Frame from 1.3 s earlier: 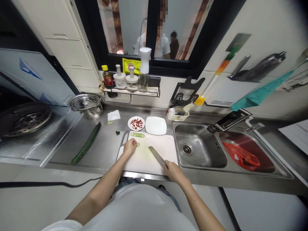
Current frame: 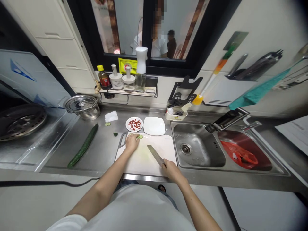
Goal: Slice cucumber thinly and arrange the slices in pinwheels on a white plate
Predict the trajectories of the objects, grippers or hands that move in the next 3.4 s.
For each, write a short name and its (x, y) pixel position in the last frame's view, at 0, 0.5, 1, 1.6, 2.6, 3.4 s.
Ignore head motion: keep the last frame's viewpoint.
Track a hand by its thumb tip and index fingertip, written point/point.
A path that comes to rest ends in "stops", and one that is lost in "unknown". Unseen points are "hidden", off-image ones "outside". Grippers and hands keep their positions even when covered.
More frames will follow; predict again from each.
kitchen knife: (158, 157) (158, 158) (159, 159) (152, 163) (151, 162) (149, 160)
thin cucumber slice: (141, 137) (141, 136) (142, 141) (139, 149) stops
left hand: (138, 139)/(139, 136) (139, 136)/(140, 135) (141, 141)/(141, 140) (136, 148)/(138, 147) stops
right hand: (163, 164)/(163, 166) (164, 164)/(163, 166) (164, 165)/(163, 166) (157, 168)/(157, 169) (158, 168)/(156, 169) (156, 166)/(153, 165)

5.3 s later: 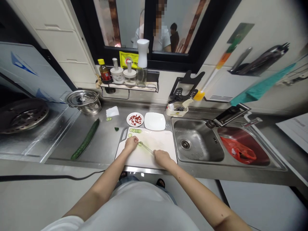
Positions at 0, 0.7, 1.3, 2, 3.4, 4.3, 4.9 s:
kitchen knife: (150, 151) (151, 154) (152, 156) (158, 158) stops
thin cucumber slice: (141, 144) (140, 144) (140, 144) (133, 138) (130, 136) hidden hidden
left hand: (137, 142)/(138, 141) (137, 142)/(137, 141) (138, 144)/(139, 142) (133, 138)/(132, 138) (128, 136)/(128, 136) (139, 131)/(139, 130) (139, 130)/(141, 130)

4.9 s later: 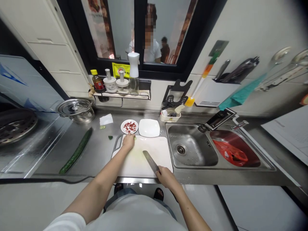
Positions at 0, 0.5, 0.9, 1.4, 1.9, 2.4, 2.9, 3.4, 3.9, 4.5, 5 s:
kitchen knife: (153, 164) (154, 165) (154, 165) (150, 166) (148, 166) (145, 164) (145, 163) (144, 163) (144, 160) stops
thin cucumber slice: (134, 137) (134, 137) (136, 143) (136, 153) stops
left hand: (133, 138)/(135, 137) (134, 138)/(135, 138) (134, 143)/(135, 142) (133, 152)/(135, 150) (132, 151)/(133, 150) stops
right hand: (158, 171)/(157, 173) (159, 172)/(158, 174) (159, 172)/(158, 174) (156, 173)/(155, 174) (153, 171)/(153, 173) (153, 172)/(150, 171) (151, 170)/(149, 169) stops

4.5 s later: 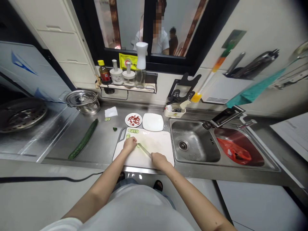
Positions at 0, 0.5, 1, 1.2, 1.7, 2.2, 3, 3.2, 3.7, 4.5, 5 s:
kitchen knife: (148, 153) (148, 152) (150, 155) (150, 156) (157, 153) (157, 152) stops
thin cucumber slice: (139, 145) (138, 145) (139, 145) (139, 145) (140, 144) (139, 145) (128, 139) (128, 138) hidden hidden hidden
left hand: (135, 143)/(136, 142) (136, 144)/(136, 142) (135, 143)/(136, 142) (135, 143)/(136, 142) (138, 146)/(139, 145) (137, 145)/(137, 145) (126, 137)/(127, 137) (126, 138)/(127, 137) (132, 135)/(133, 133) (137, 131)/(137, 130) (138, 134)/(138, 132)
right hand: (155, 160)/(152, 159) (154, 160)/(152, 159) (157, 161)/(154, 161) (158, 163)/(155, 163) (161, 161)/(160, 162) (161, 157)/(161, 159) (161, 157)/(160, 156) stops

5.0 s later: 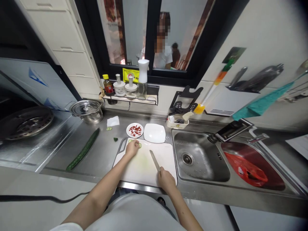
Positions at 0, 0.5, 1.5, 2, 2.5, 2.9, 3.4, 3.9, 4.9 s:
kitchen knife: (156, 164) (156, 164) (151, 168) (150, 168) (149, 166) (148, 165) stops
thin cucumber slice: (140, 146) (140, 155) stops
left hand: (138, 145)/(138, 143) (138, 152)/(140, 151) (137, 151)/(138, 150) stops
right hand: (161, 171)/(160, 172) (161, 172)/(160, 172) (157, 175)/(155, 174) (156, 175)/(155, 174) (156, 172)/(153, 171) (155, 172)/(152, 171) (156, 172)/(153, 172) (154, 173)/(152, 171) (156, 169)/(153, 168)

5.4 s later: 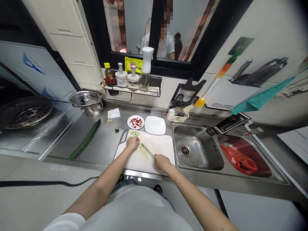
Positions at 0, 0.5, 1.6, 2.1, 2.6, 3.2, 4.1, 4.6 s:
kitchen knife: (151, 154) (151, 153) (162, 154) (162, 151) (160, 153) (159, 153) (155, 158) (154, 161)
thin cucumber slice: (141, 145) (140, 145) (141, 147) (129, 143) hidden hidden (128, 143) (128, 143)
thin cucumber slice: (138, 134) (138, 134) (138, 134) (138, 134) (138, 134) (138, 135) (141, 148) (142, 147)
left hand: (138, 143)/(139, 141) (138, 143)/(139, 141) (139, 146)/(139, 145) (127, 142)/(127, 142) (132, 138)/(133, 135) (137, 134)/(138, 133) (140, 150)/(140, 146) (140, 148)/(140, 145)
right hand: (158, 160)/(155, 159) (157, 159)/(155, 159) (165, 160)/(165, 163) (164, 160)/(164, 162) (163, 162)/(163, 165) (163, 163)/(162, 165) (161, 169)/(161, 169) (161, 170)/(162, 170)

